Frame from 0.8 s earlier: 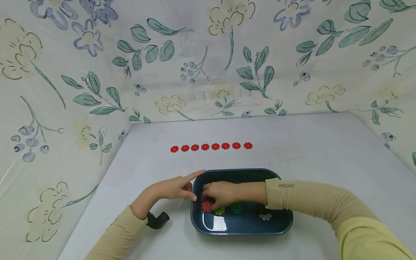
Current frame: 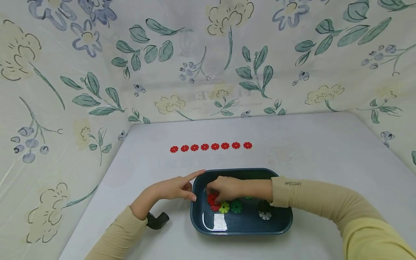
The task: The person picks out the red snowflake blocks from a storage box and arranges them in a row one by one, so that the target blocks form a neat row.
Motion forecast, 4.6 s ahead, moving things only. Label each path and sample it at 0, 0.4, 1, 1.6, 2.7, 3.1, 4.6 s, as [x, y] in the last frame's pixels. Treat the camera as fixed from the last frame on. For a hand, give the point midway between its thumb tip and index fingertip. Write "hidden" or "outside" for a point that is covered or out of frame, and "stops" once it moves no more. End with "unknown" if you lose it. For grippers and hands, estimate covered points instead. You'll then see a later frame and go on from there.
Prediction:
red snowflake block: [213, 199] [215, 193] [233, 154] [254, 137] [257, 146] stops
right hand: [207, 201] [208, 196] [228, 155] [250, 137] [256, 144] stops

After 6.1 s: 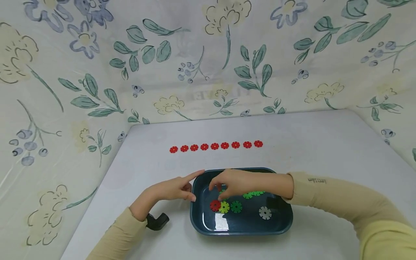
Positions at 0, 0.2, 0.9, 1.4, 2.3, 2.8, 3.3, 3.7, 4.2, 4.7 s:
red snowflake block: [215, 206] [215, 206] [214, 206] [214, 205] [219, 188] [234, 164] [256, 138] [266, 134] [271, 139] [270, 142]
right hand: [210, 197] [210, 202] [208, 209] [208, 209] [214, 192] [230, 165] [251, 140] [261, 135] [266, 139] [266, 143]

